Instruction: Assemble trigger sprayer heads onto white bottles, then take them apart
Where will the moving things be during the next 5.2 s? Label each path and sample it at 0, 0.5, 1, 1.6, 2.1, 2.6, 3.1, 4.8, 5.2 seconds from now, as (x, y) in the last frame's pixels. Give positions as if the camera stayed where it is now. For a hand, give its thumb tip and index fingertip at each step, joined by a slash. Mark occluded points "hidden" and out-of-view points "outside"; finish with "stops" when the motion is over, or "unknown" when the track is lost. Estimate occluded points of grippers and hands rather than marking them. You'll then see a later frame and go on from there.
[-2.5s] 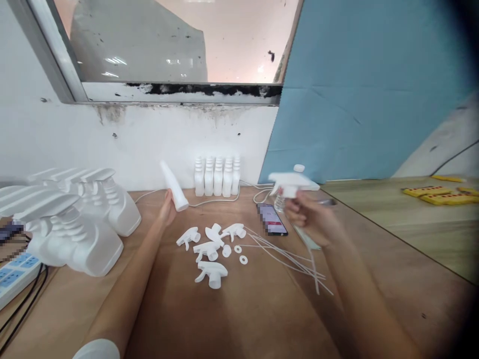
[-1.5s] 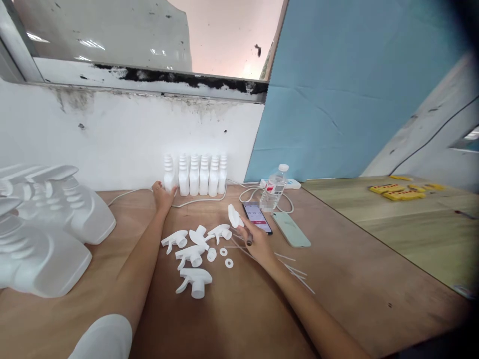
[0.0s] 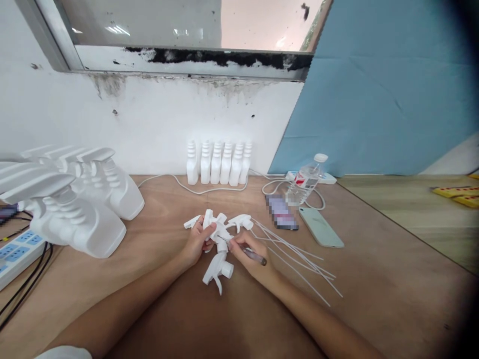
small metal hand tool: (254, 256) (253, 252) (250, 257) (251, 260) (255, 253) (250, 256) (250, 262) (249, 276) (250, 251)
right hand: (232, 244)/(234, 251) (230, 238)/(234, 249) (228, 242)/(221, 254) (228, 242)/(225, 256) (231, 236)/(228, 252) (228, 238)/(222, 254) (228, 246)/(222, 255) (225, 258)/(215, 247) (230, 241)/(226, 243)

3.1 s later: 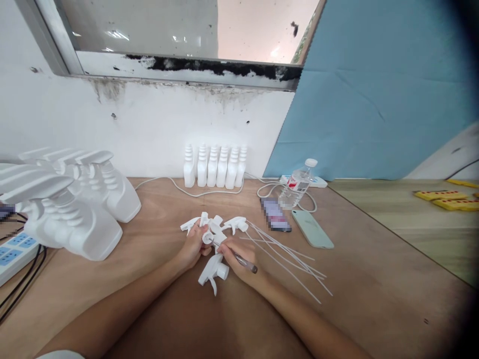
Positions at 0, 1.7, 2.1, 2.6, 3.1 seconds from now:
white trigger sprayer head: (205, 224) hidden (196, 221) (194, 224) (191, 238)
small metal hand tool: (244, 262) (243, 276) (244, 252) (220, 273) (243, 254)
small white gasket ring: hidden (201, 260) (201, 260) (196, 277) hidden
right hand: (223, 247)/(218, 255) (221, 258)/(211, 248) (225, 242)/(222, 244) (199, 285)/(206, 282) (232, 255)/(247, 265)

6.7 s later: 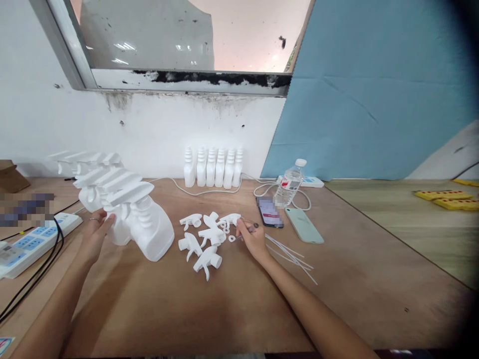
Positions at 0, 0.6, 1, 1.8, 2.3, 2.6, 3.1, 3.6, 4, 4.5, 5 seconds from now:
white plastic bottle: (155, 230) (155, 230) (155, 230) (162, 234) (158, 238) (159, 238) (159, 239) (158, 238) (158, 238) (158, 239) (199, 239)
white trigger sprayer head with tube: (132, 195) (132, 195) (132, 195) (142, 197) (135, 202) (137, 202) (137, 205) (136, 204) (136, 204) (136, 204) (242, 205)
left hand: (114, 213)/(111, 213) (123, 213)/(116, 209) (110, 225)/(103, 222) (161, 246)/(146, 233) (156, 250)/(144, 243) (156, 252)/(143, 245) (156, 252)/(143, 247) (156, 253)/(142, 247) (156, 253)/(143, 246) (155, 252)/(143, 247) (189, 254)/(184, 239)
right hand: (239, 220)/(240, 238) (239, 220)/(239, 237) (239, 220)/(239, 237) (239, 220)/(240, 237) (239, 219)/(240, 237) (238, 220)/(239, 238) (238, 220)/(239, 238) (238, 220)/(239, 238) (237, 221)/(238, 238) (237, 221)/(238, 238) (243, 217)/(241, 222)

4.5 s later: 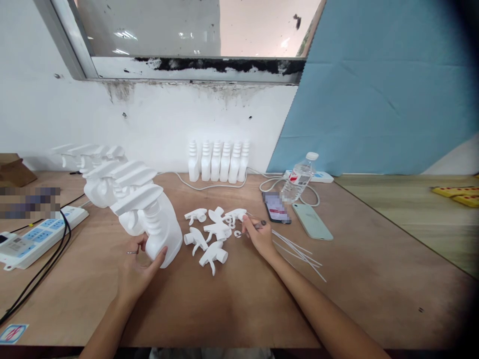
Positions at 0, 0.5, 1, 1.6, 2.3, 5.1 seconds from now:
small metal hand tool: (258, 224) (264, 218) hidden hidden hidden (355, 222)
white plastic bottle: (164, 233) (206, 234) (233, 224) (250, 211) (242, 217) (203, 198)
white trigger sprayer head with tube: (141, 198) (253, 199) (276, 202) (287, 198) (280, 197) (246, 185)
mint green smartphone: (313, 221) (313, 221) (313, 221) (313, 221) (313, 221) (333, 224)
left hand: (161, 247)/(149, 241) (195, 250)/(191, 234) (225, 239)/(223, 226) (245, 221)/(242, 209) (227, 225)/(228, 215) (197, 198)/(198, 189)
right hand: (244, 216)/(245, 234) (251, 212)/(249, 218) (266, 209)/(264, 212) (274, 201)/(272, 208) (265, 205)/(266, 212) (347, 216)/(346, 222)

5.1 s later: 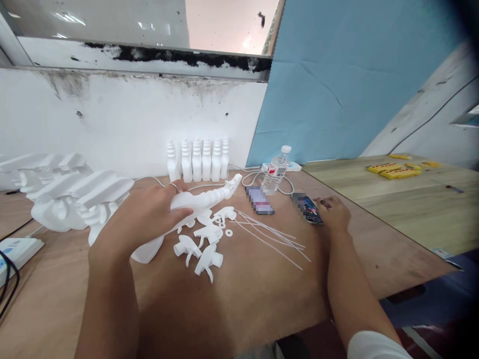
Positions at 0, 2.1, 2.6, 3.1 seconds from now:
small metal hand tool: (325, 203) hidden (276, 206) (264, 208)
white plastic bottle: (191, 204) (193, 206) (213, 204) (240, 198)
white trigger sprayer head with tube: (234, 183) (226, 189) (239, 191) (262, 187)
mint green smartphone: (308, 208) hidden (318, 219) (318, 219)
left hand: (186, 207)/(184, 195) (190, 212)/(181, 210) (208, 210)/(202, 206) (224, 208)/(225, 202)

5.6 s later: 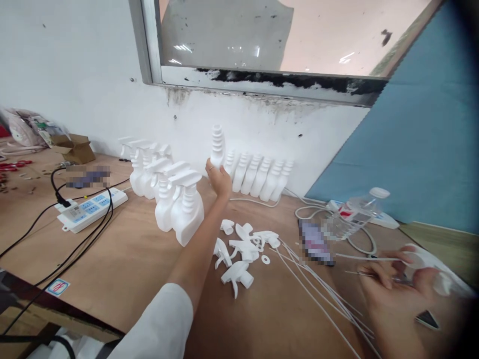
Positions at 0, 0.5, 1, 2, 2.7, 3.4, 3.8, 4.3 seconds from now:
small metal hand tool: (385, 278) (367, 272) (363, 271) (303, 270) (296, 279) (298, 280) (293, 283) (293, 286)
white plastic bottle: (218, 151) (221, 163) (221, 166) stops
white trigger sprayer head with tube: (427, 263) (404, 252) (396, 250) (290, 237) (280, 236) (276, 239) (266, 245) (264, 257)
left hand: (220, 167)/(210, 159) (223, 172)/(215, 167) (222, 174)/(215, 170) (274, 295)/(272, 308) (260, 267)/(254, 285) (247, 246)/(253, 257) (250, 249)/(257, 237) (253, 254)/(255, 253)
right hand: (428, 260)/(400, 248) (407, 260)/(388, 252) (396, 253)/(385, 248) (294, 247)/(287, 249) (288, 246)/(278, 251) (285, 250)/(285, 260) (277, 255)/(274, 263) (276, 259)/(281, 272)

